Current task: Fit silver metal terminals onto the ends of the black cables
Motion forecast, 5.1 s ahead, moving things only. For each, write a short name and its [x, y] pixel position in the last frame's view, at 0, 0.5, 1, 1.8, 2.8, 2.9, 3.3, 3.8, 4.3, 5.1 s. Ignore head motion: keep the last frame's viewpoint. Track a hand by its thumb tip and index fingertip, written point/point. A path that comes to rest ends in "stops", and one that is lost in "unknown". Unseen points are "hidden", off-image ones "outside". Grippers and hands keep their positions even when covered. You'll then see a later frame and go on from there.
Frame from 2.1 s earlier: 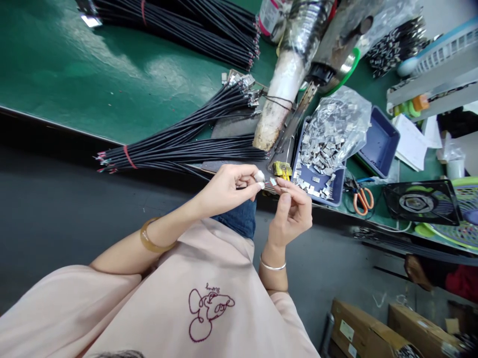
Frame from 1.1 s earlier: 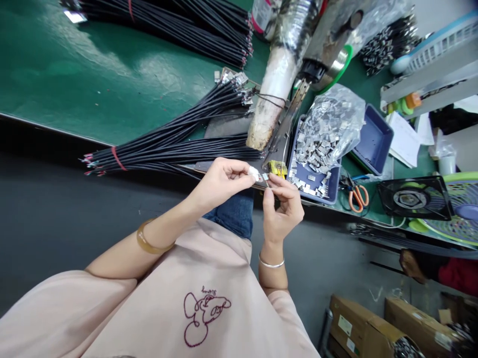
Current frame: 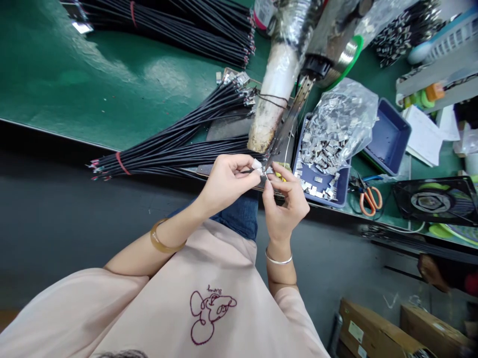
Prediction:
silver metal terminal: [264, 171] [264, 173] [265, 174] [263, 172] [266, 179] [267, 179] [267, 176] [267, 175] [271, 185] [267, 186]
left hand: [260, 176]/[258, 180] [260, 179]/[258, 182] [261, 179]/[258, 182] [261, 178]/[257, 182] [260, 183]/[258, 191] [259, 184]/[259, 192] [261, 181]/[259, 186] [262, 177]/[259, 184] [262, 187]/[265, 192] [252, 195]/[253, 185]
right hand: [268, 183]/[267, 185] [269, 183]/[267, 183] [267, 185]/[266, 188] [268, 184]/[266, 185] [271, 185]/[268, 186] [271, 185]/[268, 187] [269, 182]/[266, 182] [268, 183]/[266, 184] [277, 184]/[279, 185] [279, 196]/[278, 194]

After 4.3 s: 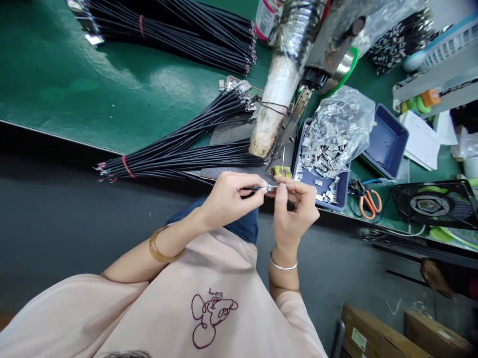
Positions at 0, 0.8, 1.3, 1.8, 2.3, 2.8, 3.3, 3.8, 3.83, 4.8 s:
silver metal terminal: [272, 188] [268, 189] [251, 199] [260, 196] [268, 188] [266, 181] [265, 175] [268, 182] [267, 186] hidden
left hand: [263, 189]/[266, 195] [253, 198]/[254, 188] [254, 207]/[256, 188] [261, 201]/[255, 200] [262, 192]/[258, 199] [264, 184]/[262, 189] [264, 177]/[264, 177] [262, 187]/[262, 192] [261, 191]/[261, 196] [252, 184]/[258, 185]
right hand: [278, 187]/[279, 188] [279, 198]/[279, 197] [257, 200]/[252, 202] [266, 200]/[264, 198] [312, 203]/[320, 199] [271, 192]/[269, 196] [270, 185]/[269, 186] [279, 190]/[280, 191] [287, 191]/[289, 192] [329, 179]/[332, 186]

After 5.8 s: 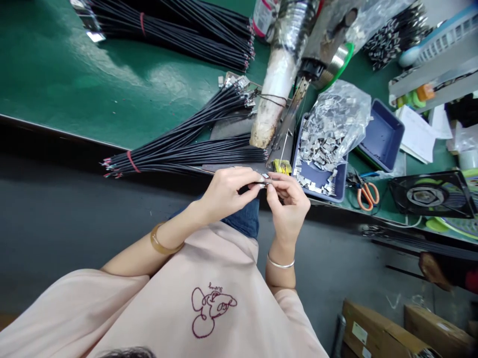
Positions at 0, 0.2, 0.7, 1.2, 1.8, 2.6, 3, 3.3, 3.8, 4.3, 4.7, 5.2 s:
silver metal terminal: [266, 177] [264, 175] [263, 177] [266, 172] [267, 165] [267, 171] [269, 170] [267, 166] [268, 170] [269, 190] [269, 177] [269, 176]
left hand: [259, 185]/[262, 188] [259, 186]/[259, 191] [262, 181]/[258, 187] [262, 175]/[260, 182] [265, 167]/[263, 170] [262, 174]/[263, 179] [262, 175]/[259, 181] [264, 169]/[263, 173] [264, 174]/[261, 179] [259, 196]/[262, 201] [259, 185]/[264, 188] [262, 182]/[262, 188]
right hand: [268, 185]/[266, 185] [266, 185]/[263, 185] [272, 191]/[271, 188] [265, 187]/[266, 187] [269, 175]/[268, 174] [266, 179]/[267, 180] [305, 184]/[312, 179] [269, 177]/[268, 177] [271, 182]/[271, 180] [273, 181]/[275, 185] [275, 187]/[278, 184] [300, 184]/[300, 183]

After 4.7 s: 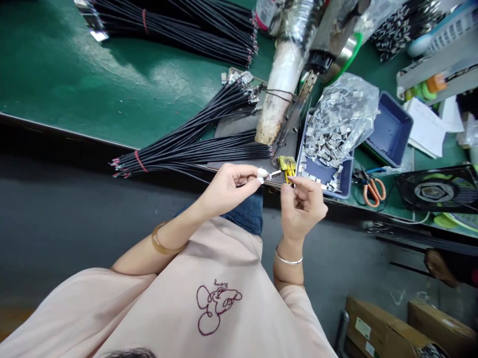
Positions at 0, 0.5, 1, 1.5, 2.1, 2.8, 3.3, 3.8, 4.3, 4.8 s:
silver metal terminal: [275, 174] [275, 173] [272, 164] [275, 163] [269, 200] hidden hidden hidden hidden hidden
left hand: [264, 182]/[270, 185] [268, 179]/[268, 185] [268, 167]/[266, 175] [268, 166]/[265, 173] [262, 199]/[256, 207] [251, 159]/[256, 156] [257, 179]/[261, 181] [268, 178]/[266, 186] [266, 185]/[266, 188] [269, 178]/[267, 182]
right hand: [281, 184]/[283, 180] [307, 180]/[306, 179] [275, 174]/[275, 174] [273, 179]/[273, 182] [281, 189]/[280, 189] [326, 160]/[325, 165] [331, 161]/[332, 165] [277, 180]/[276, 181] [273, 183]/[270, 183] [286, 183]/[282, 177]

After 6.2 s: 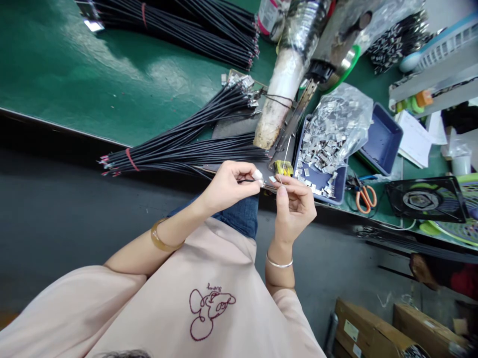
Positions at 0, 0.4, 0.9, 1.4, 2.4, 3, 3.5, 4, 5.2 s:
silver metal terminal: [272, 179] [276, 179] [268, 172] [270, 166] [269, 170] [270, 172] [270, 164] [272, 168] [271, 180]
left hand: [261, 186]/[259, 190] [264, 182]/[263, 185] [265, 176]/[264, 181] [265, 169]/[262, 175] [263, 174]/[263, 178] [264, 177]/[264, 181] [266, 169]/[262, 175] [264, 173]/[261, 180] [254, 189]/[262, 194]
right hand: [279, 187]/[279, 188] [283, 188]/[284, 188] [267, 189]/[268, 189] [271, 180]/[271, 180] [271, 180]/[272, 180] [270, 180]/[271, 181] [270, 175]/[271, 176] [272, 179]/[272, 179] [279, 188]/[276, 194]

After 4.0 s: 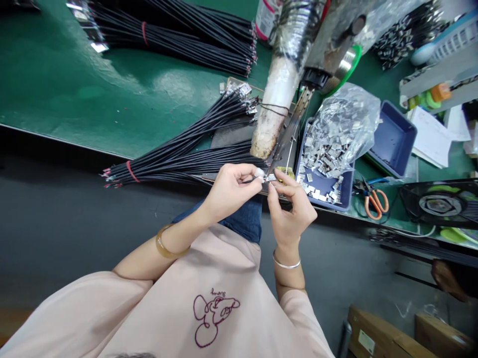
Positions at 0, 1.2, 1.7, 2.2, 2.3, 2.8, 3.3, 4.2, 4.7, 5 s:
silver metal terminal: [270, 177] [270, 189] [271, 193] [267, 184] [268, 183] [271, 175] [270, 184] hidden hidden hidden
silver metal terminal: hidden hidden hidden hidden hidden hidden hidden hidden [278, 187] [266, 184]
left hand: [263, 182]/[260, 189] [253, 198]/[261, 203] [261, 200]/[265, 201] [263, 185]/[263, 191] [264, 184]/[262, 190] [265, 178]/[263, 183] [262, 189]/[260, 195] [256, 183]/[257, 189] [263, 191]/[261, 192] [264, 192]/[261, 195]
right hand: [271, 188]/[271, 189] [278, 197]/[276, 203] [283, 197]/[282, 197] [272, 193]/[272, 194] [272, 192]/[271, 193] [271, 186]/[270, 187] [296, 196]/[298, 195] [318, 176]/[319, 180] [281, 193]/[283, 196] [268, 190]/[266, 189]

